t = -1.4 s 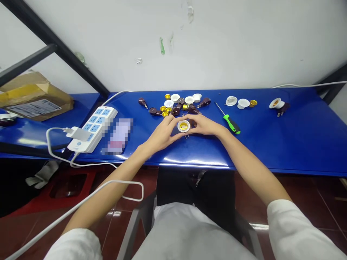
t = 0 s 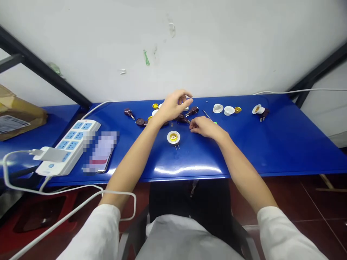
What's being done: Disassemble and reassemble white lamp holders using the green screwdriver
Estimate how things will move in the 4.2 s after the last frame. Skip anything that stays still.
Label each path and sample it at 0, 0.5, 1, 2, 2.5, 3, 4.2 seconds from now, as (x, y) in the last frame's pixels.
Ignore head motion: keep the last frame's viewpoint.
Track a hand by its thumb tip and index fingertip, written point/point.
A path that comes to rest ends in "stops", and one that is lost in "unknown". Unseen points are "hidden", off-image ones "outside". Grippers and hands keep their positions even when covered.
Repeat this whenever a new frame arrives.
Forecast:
green screwdriver: (214, 122) (214, 122) (214, 122) hidden hidden (216, 126) (209, 111)
left hand: (191, 101)/(192, 99) (178, 108)/(179, 108) (181, 111)/(181, 112) (188, 119)/(183, 118) (183, 115)/(182, 116) (176, 113)/(179, 114) (177, 116)/(179, 117)
right hand: (192, 130)/(190, 131) (192, 128)/(187, 128) (191, 125)/(186, 125) (181, 116)/(184, 111) (186, 111)/(190, 107) (218, 132)/(219, 127) (212, 113)/(212, 109)

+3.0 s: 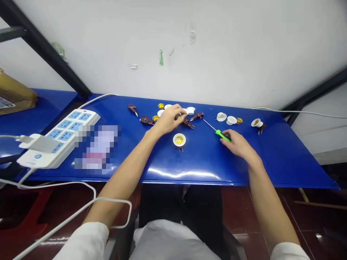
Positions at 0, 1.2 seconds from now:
green screwdriver: (219, 134) (218, 118)
right hand: (221, 139)/(221, 135) (220, 121)/(219, 117)

